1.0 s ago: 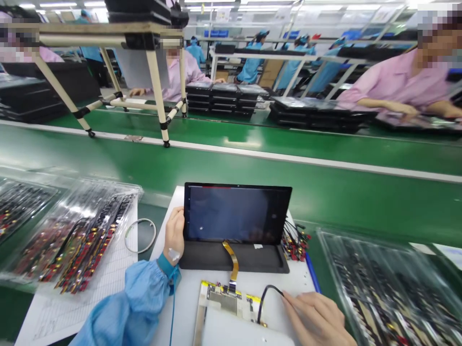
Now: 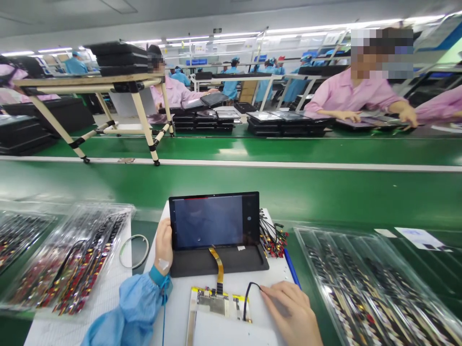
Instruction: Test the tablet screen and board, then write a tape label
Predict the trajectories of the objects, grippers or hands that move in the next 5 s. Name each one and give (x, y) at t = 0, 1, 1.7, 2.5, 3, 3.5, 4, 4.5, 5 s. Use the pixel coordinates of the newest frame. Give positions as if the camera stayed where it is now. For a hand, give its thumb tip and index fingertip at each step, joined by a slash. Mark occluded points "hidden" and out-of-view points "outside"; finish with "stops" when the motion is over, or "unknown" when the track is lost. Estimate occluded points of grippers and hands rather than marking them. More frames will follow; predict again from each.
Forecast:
white foam pad: (232, 332) hidden (225, 315) (228, 313) (229, 316) (233, 317) (236, 317) (236, 314) (232, 314)
left hand: (169, 224)/(177, 221) (226, 334)/(228, 314) (221, 328)/(229, 308) (228, 326)/(227, 304) (226, 330)/(238, 319) stops
right hand: (266, 293)/(261, 290) (244, 226)/(251, 205) (237, 251)/(233, 230) (244, 251)/(236, 241) (237, 256)/(230, 247) (229, 263)/(223, 246) (230, 258)/(224, 245) (242, 265)/(233, 245) (244, 264)/(245, 240)

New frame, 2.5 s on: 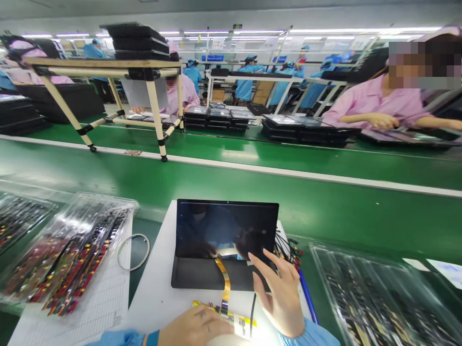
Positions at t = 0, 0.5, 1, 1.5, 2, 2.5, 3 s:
white foam pad: (235, 341) (236, 344) (240, 345) outside (244, 342) (238, 340) outside
left hand: outside/(234, 329) outside outside stops
right hand: (258, 270)/(249, 257) (248, 274)/(242, 263) (238, 280)/(232, 260) (241, 277)/(234, 260) (254, 285)/(245, 261) (256, 283)/(260, 257) (257, 284)/(254, 259)

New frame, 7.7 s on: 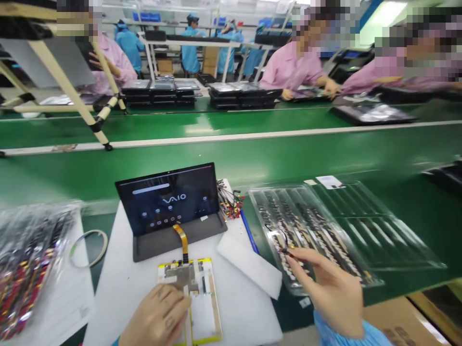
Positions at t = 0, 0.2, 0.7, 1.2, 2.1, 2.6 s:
black flex cable: (283, 237) (244, 250) (209, 251) (207, 251) (205, 251) (203, 249)
left hand: (181, 304)/(194, 303) (190, 294)/(199, 291) (202, 298)/(207, 285) (197, 295)/(202, 287) stops
right hand: (288, 256)/(287, 251) (247, 283)/(243, 276) (218, 281)/(209, 280) (216, 284)/(208, 281) (215, 285)/(205, 280) (214, 284)/(203, 280)

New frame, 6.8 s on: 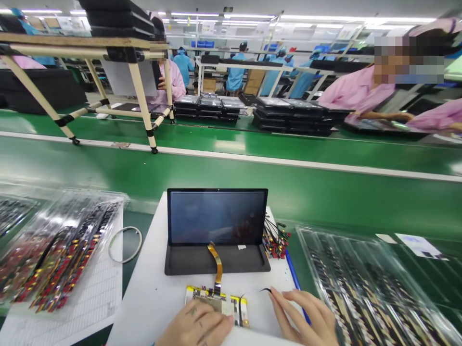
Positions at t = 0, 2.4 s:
white foam pad: (253, 337) (219, 324)
left hand: (221, 334)/(230, 317) (162, 220)/(158, 205)

